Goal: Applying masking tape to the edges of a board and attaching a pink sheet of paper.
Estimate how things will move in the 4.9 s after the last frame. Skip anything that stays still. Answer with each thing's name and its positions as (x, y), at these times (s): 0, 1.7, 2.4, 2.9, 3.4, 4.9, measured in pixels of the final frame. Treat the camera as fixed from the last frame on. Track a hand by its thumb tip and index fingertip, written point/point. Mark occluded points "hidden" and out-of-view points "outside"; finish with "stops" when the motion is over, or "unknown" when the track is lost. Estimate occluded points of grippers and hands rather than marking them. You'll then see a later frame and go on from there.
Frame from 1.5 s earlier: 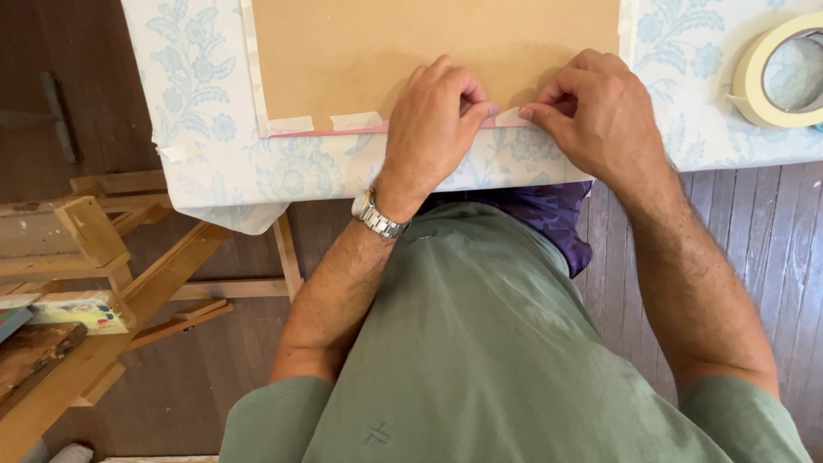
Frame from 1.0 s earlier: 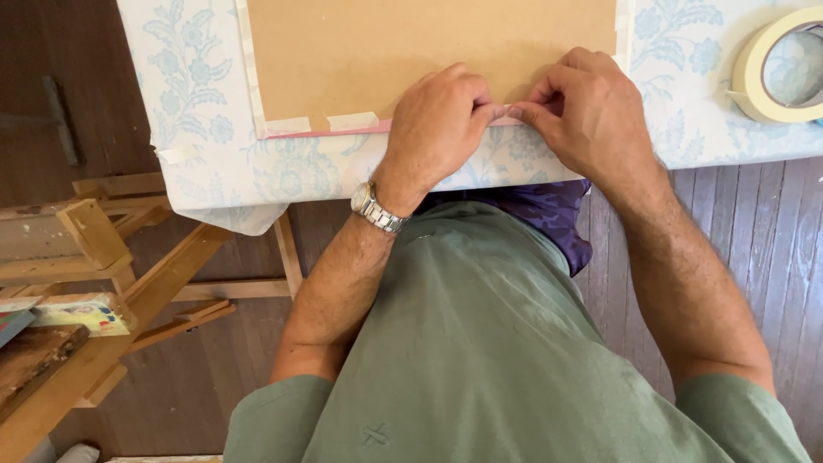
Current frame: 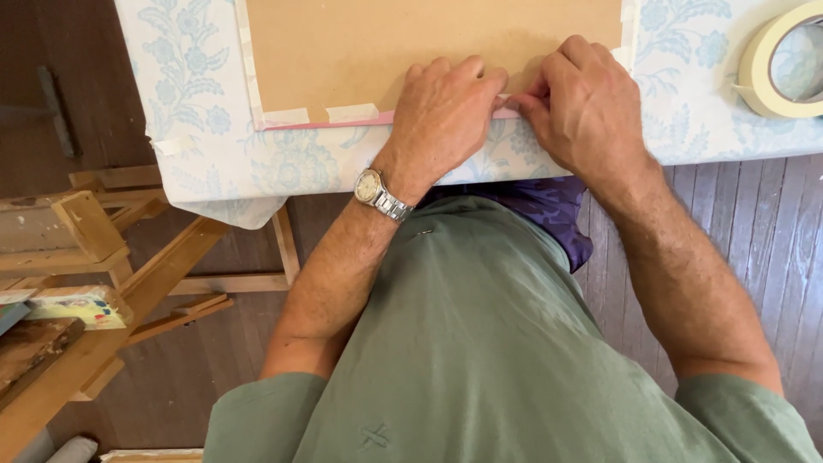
roll of masking tape: (788, 62) (805, 57) (551, 123) (562, 178) (754, 50) (747, 61)
strip of masking tape: hidden hidden (509, 164) (455, 147) (408, 132) (461, 111)
left hand: (491, 95)/(484, 100) (474, 64)/(471, 44) (512, 147)/(492, 152) (406, 87)/(400, 92) (426, 127)/(403, 70) (456, 105)/(447, 74)
right hand: (512, 98)/(544, 97) (741, 117)/(802, 68) (531, 160)/(543, 121) (498, 224)/(500, 218) (668, 90)/(710, 50) (469, 96)/(488, 99)

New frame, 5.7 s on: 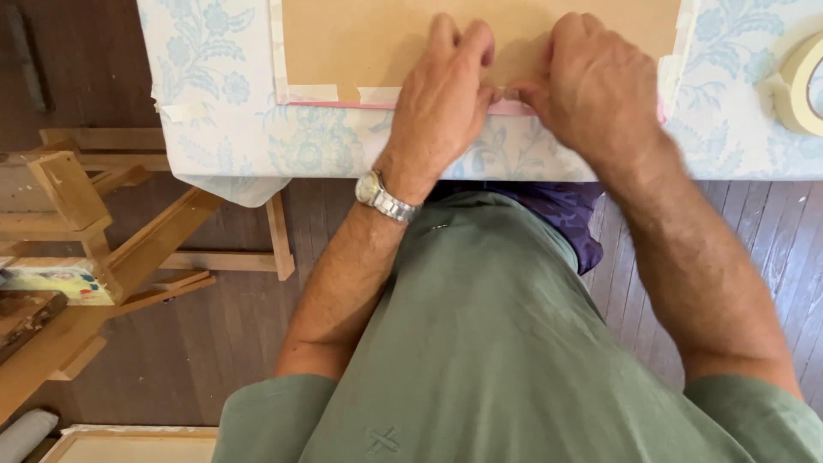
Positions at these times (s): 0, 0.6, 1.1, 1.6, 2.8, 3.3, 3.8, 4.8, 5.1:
roll of masking tape: (805, 82) (805, 82) outside (595, 116) hidden (745, 92) stops
strip of masking tape: hidden hidden hidden hidden (426, 112) (423, 100) (429, 100) (434, 94) (427, 93)
left hand: (492, 92)/(481, 62) (462, 71)/(470, 46) (473, 72)/(472, 26) (588, 153)/(570, 126) (416, 111)/(410, 102) (431, 105)/(410, 71) (430, 94)/(410, 98) (424, 86)/(406, 92) (403, 85)/(378, 53)
right hand: (510, 88)/(558, 64) (542, 97)/(572, 72) (783, 125)/(800, 108) (565, 190)/(597, 151) (645, 92)/(651, 65) (440, 112)/(462, 112) (442, 97)/(464, 104) (440, 88)/(477, 88) (443, 90)/(502, 77)

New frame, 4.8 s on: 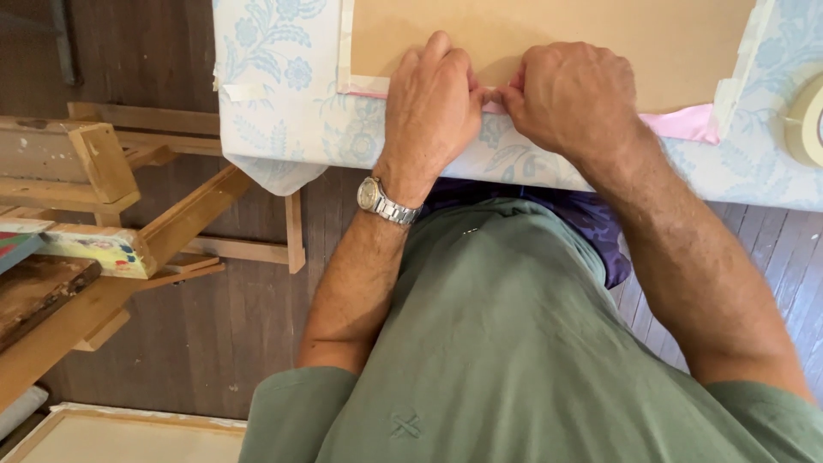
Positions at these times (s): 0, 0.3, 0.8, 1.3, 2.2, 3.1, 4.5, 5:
roll of masking tape: (808, 121) (808, 121) (808, 121) outside (699, 197) outside outside outside
strip of masking tape: hidden hidden hidden hidden (729, 215) (683, 80) (749, 108) (726, 118)
left hand: (484, 87)/(466, 92) (463, 85)/(447, 51) (453, 79)/(443, 54) (459, 65)/(452, 33) (680, 214)/(671, 217) (580, 105)/(561, 20) (680, 115)/(660, 115) (667, 116)/(643, 119)
right hand: (497, 91)/(532, 94) (500, 93)/(559, 86) (522, 113)/(579, 71) (773, 174)/outside (638, 232)/(631, 207) (776, 131)/(818, 136) (716, 118)/(724, 124) (694, 119)/(714, 117)

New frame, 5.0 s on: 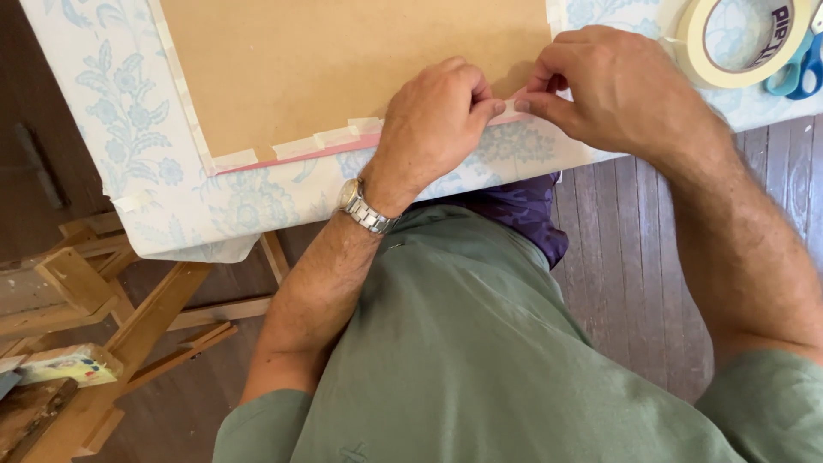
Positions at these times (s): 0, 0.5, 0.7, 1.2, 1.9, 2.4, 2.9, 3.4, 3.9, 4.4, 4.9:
roll of masking tape: (745, 35) (745, 35) (745, 35) (745, 35) (737, 29) (620, 68) (558, 140) (730, 56) stops
strip of masking tape: (509, 108) (497, 101) (497, 95) (490, 99) (496, 91) stops
strip of masking tape: hidden hidden hidden hidden hidden hidden (509, 168) (337, 92) (468, 110) (439, 121) (439, 103)
left hand: (498, 105)/(477, 115) (490, 102)/(468, 101) (485, 95)/(468, 97) (451, 82)/(459, 54) (471, 78)/(450, 54) (520, 98)/(505, 56) (513, 157)/(496, 161) (395, 86)/(377, 82) (476, 119)/(471, 109) (470, 122)/(455, 119) (464, 102)/(412, 49)
right hand: (525, 99)/(548, 90) (510, 89)/(548, 79) (513, 82)/(554, 77) (510, 89)/(563, 72) (680, 92)/(730, 49) (602, 119)/(628, 106) (532, 173)/(516, 157) (636, 118)/(651, 36) (523, 116)/(524, 116) (492, 122)/(495, 129) (494, 97)/(513, 102)

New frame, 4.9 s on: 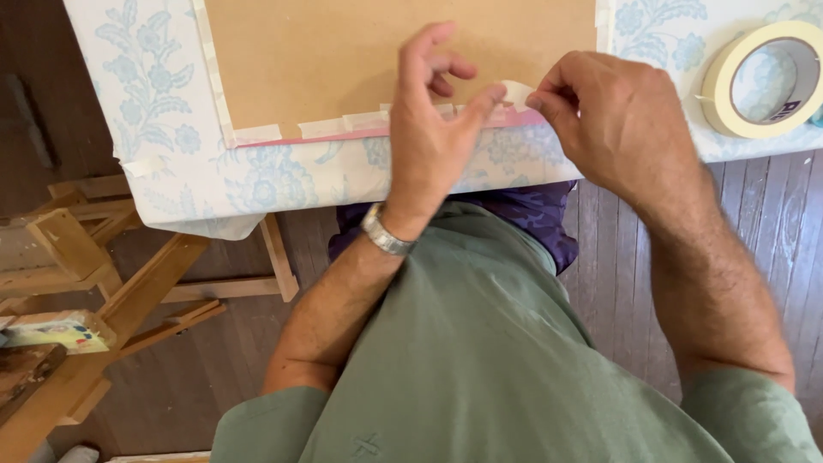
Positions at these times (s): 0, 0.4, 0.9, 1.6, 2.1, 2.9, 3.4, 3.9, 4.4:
roll of masking tape: (765, 80) (765, 80) (765, 80) (765, 80) (765, 80) (606, 150) (583, 176) (594, 187) (579, 248)
strip of masking tape: (514, 93) (527, 101) (519, 103) (523, 97) (540, 96) stops
strip of masking tape: hidden hidden hidden hidden hidden hidden (531, 197) (529, 206) (447, 107)
left hand: (510, 97)/(466, 37) (513, 103)/(483, 114) (507, 104)/(486, 112) (493, 94)/(463, 85) (494, 98)/(459, 75) (609, 156)/(604, 119) (548, 208)/(551, 166) (540, 198)/(529, 150) (475, 109)/(477, 118)
right hand: (538, 96)/(556, 103) (540, 98)/(570, 109) (529, 99)/(557, 109) (526, 90)/(586, 86) (557, 88)/(629, 56) (585, 197)/(607, 166) (541, 207)/(543, 204) (547, 205)/(549, 211) (532, 272)/(523, 275)

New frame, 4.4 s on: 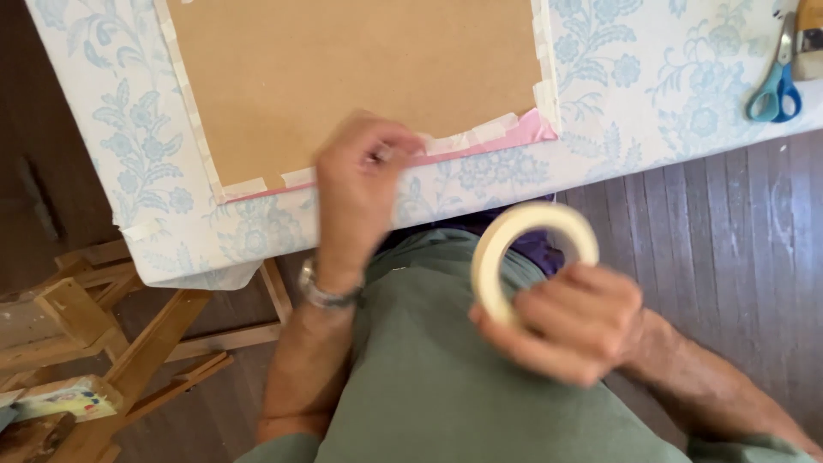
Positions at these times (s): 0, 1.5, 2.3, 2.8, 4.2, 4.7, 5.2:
roll of masking tape: (535, 264) (720, 76) (720, 76) (720, 76) (705, 81) (553, 200) (573, 212)
strip of masking tape: (401, 152) (535, 126) (527, 109) (527, 103) (524, 112) stops
strip of masking tape: hidden hidden hidden hidden hidden (524, 233) (509, 248)
left hand: (427, 150)/(428, 158) (522, 126)/(527, 113) (524, 115)/(509, 102) (521, 112)/(496, 75) (495, 151)/(489, 116) (530, 240)/(501, 235) (509, 237)/(499, 244)
right hand: (497, 290)/(490, 294) (547, 120)/(564, 126) (531, 108)/(561, 112) (527, 98)/(563, 110) (662, 125)/(690, 110) (526, 238)/(531, 192) (510, 247)/(511, 230)

